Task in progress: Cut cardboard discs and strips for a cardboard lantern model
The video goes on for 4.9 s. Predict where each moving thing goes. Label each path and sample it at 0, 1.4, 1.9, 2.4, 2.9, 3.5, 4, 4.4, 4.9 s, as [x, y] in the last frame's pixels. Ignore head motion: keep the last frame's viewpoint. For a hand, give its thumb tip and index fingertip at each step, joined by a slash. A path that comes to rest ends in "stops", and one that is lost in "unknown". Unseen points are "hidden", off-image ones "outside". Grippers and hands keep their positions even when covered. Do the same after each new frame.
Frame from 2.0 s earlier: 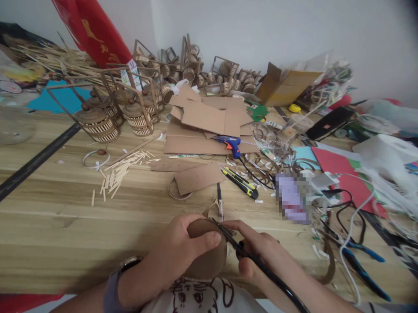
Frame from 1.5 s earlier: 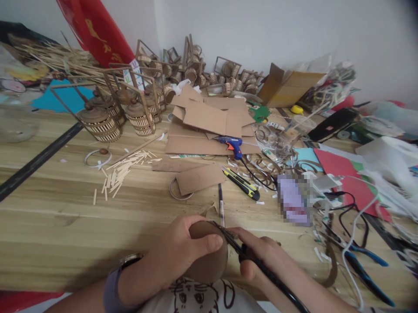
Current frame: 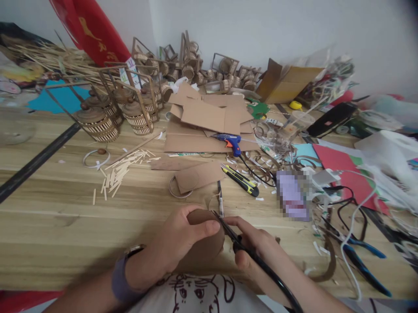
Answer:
black scissors: [240, 245] [244, 252] [246, 251] [247, 256] [245, 254] [251, 217] [247, 224] [255, 233] [255, 236]
cardboard disc: [204, 239] [206, 244] [209, 245] [207, 246] [205, 244] [209, 230] [212, 219] [214, 226] [214, 229]
left hand: [221, 224]/[215, 220] [227, 236]/[222, 232] [229, 238]/[223, 228] [229, 246]/[220, 231] [228, 242]/[219, 228] unknown
right hand: [223, 248]/[216, 226] [232, 268]/[217, 239] [235, 262]/[218, 232] [231, 266]/[215, 235] [225, 261]/[215, 236] [240, 215]/[225, 203] [223, 217]/[223, 209] [232, 257]/[237, 229] [229, 258]/[240, 237]

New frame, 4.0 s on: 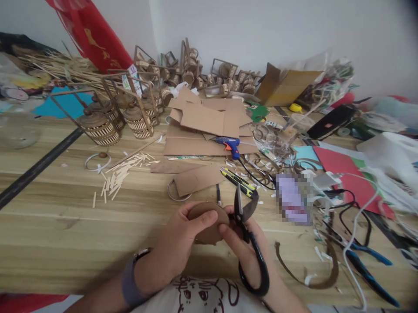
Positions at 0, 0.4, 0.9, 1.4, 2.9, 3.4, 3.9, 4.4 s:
black scissors: [244, 228] [250, 237] [250, 240] [252, 243] [255, 258] [245, 227] [246, 230] [249, 244]
cardboard disc: [208, 223] [210, 229] [210, 232] [213, 239] [215, 247] [208, 219] [213, 237] [210, 237]
left hand: [221, 212]/[215, 206] [224, 222]/[218, 216] [225, 228]/[221, 221] [231, 237]/[228, 228] [236, 259]/[233, 256] [207, 206]/[206, 198] [220, 226]/[214, 217] [220, 227]/[219, 226]
right hand: [219, 220]/[220, 213] [225, 260]/[233, 232] [223, 262]/[236, 241] [226, 278]/[240, 250] [242, 280]/[251, 279] [228, 219]/[224, 226] [223, 230]/[231, 236] [222, 272]/[239, 245]

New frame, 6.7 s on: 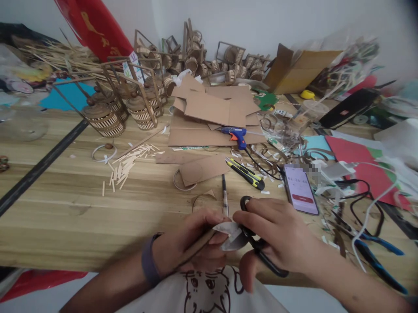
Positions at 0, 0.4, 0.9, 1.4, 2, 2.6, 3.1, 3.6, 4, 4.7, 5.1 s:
black scissors: [248, 235] [243, 239] [243, 244] [256, 230] [255, 236] [257, 243] [258, 242] [256, 243] [258, 245] stops
cardboard disc: [198, 245] [193, 256] [192, 255] [212, 228] [219, 229] [218, 233] [217, 230] [215, 234] [217, 235] [217, 237] [218, 239]
left hand: [224, 217]/[208, 239] [234, 229]/[209, 262] [236, 230]/[208, 263] [197, 180]/[226, 211] [235, 234]/[235, 223] [242, 244]/[242, 238] [234, 241]/[241, 240] [230, 244]/[237, 249] [233, 246]/[232, 239] [230, 244]/[237, 243] [229, 243]/[235, 243]
right hand: [238, 267]/[235, 226] [230, 248]/[234, 236] [235, 248]/[234, 240] [244, 282]/[248, 237] [236, 263]/[251, 245] [245, 256]/[256, 256] [244, 254]/[254, 247] [250, 249]/[252, 250] [245, 268]/[256, 254] [240, 272]/[257, 254] [242, 269]/[257, 249]

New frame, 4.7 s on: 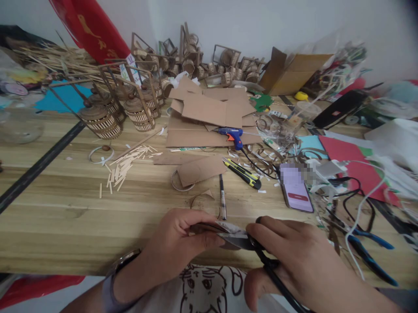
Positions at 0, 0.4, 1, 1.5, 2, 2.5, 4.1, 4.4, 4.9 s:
black scissors: [255, 243] [256, 243] [239, 210] [240, 207] [235, 219] [261, 217] [258, 212] [261, 214] [251, 217]
cardboard disc: [214, 234] [215, 237] [212, 214] [209, 213] [189, 208] [155, 197] [150, 194] stops
cardboard rectangle with traced circle: [201, 170] [201, 170] [201, 170] [201, 170] [201, 170] [201, 170] [201, 170] [201, 170] [210, 172]
curved cardboard scrap strip: [336, 244] [336, 244] [336, 244] [336, 244] [336, 244] [336, 244] [275, 194] [263, 193] [263, 193]
left hand: [227, 242]/[233, 240] [226, 240]/[232, 240] [213, 224]/[225, 221] [220, 241]/[203, 182] [188, 218]/[190, 194] [152, 205]/[153, 184] [194, 190]/[191, 177] [193, 184]/[192, 163] [197, 189]/[194, 165]
right hand: [237, 268]/[254, 251] [239, 265]/[253, 246] [222, 206]/[235, 226] [223, 210]/[237, 220] [220, 214]/[228, 208] [250, 211]/[265, 213] [242, 212]/[248, 217] [247, 218]/[249, 219] [240, 221]/[240, 222]

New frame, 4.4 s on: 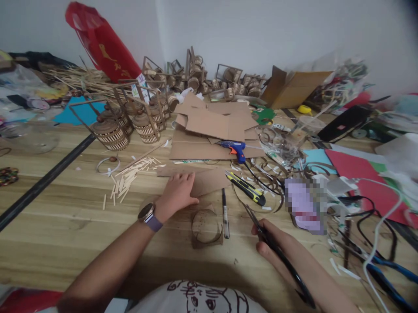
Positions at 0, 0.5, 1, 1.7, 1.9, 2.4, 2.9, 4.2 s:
black scissors: [265, 235] [254, 238] [223, 235] [213, 243] [211, 244] [300, 256] [252, 252] [245, 240]
cardboard rectangle with traced circle: [203, 183] [212, 186] [188, 175] [190, 177] [189, 174] [208, 190] [221, 199] [230, 197]
square cardboard offcut with round hole: [206, 227] [206, 227] [205, 225] [200, 225] [196, 229] [264, 242] [236, 260] [236, 260]
black and white pen: [225, 213] [225, 213] [225, 213] [212, 210] [213, 211] [221, 229] stops
left hand: [195, 198]/[194, 175] [198, 204]/[196, 178] [188, 200]/[174, 180] [189, 201]/[176, 181] [187, 198]/[173, 179] [196, 211]/[187, 186] [201, 220]/[196, 190] [207, 224]/[202, 191]
right hand: [250, 238]/[252, 239] [243, 241]/[243, 242] [222, 232]/[220, 226] [215, 238]/[212, 237] [220, 245]/[211, 242] [282, 249]/[281, 244] [239, 259]/[230, 247] [237, 242]/[228, 249]

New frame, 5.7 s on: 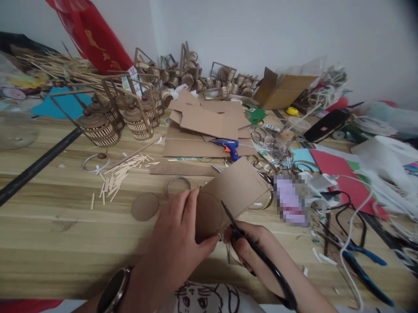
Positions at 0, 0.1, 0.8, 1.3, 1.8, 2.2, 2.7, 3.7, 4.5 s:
black scissors: [242, 235] [242, 235] [241, 239] [242, 239] [242, 239] [241, 240] [246, 242] stops
cardboard rectangle with traced circle: [229, 196] [228, 196] [229, 198] [230, 199] [231, 201] [231, 201] [235, 205] [235, 207] [235, 209]
left hand: [206, 225]/[200, 191] [205, 226]/[200, 192] [206, 228]/[202, 191] [209, 229]/[202, 193] [209, 230]/[204, 193] [210, 231]/[204, 194] [217, 237]/[206, 197] [210, 239]/[205, 197] [216, 239]/[206, 198]
right hand: [235, 239]/[229, 250] [235, 242]/[230, 253] [233, 246]/[229, 254] [234, 246]/[233, 257] [230, 246]/[234, 258] [233, 243]/[235, 257] [233, 242]/[240, 265] [230, 242]/[241, 265] [233, 250]/[240, 264]

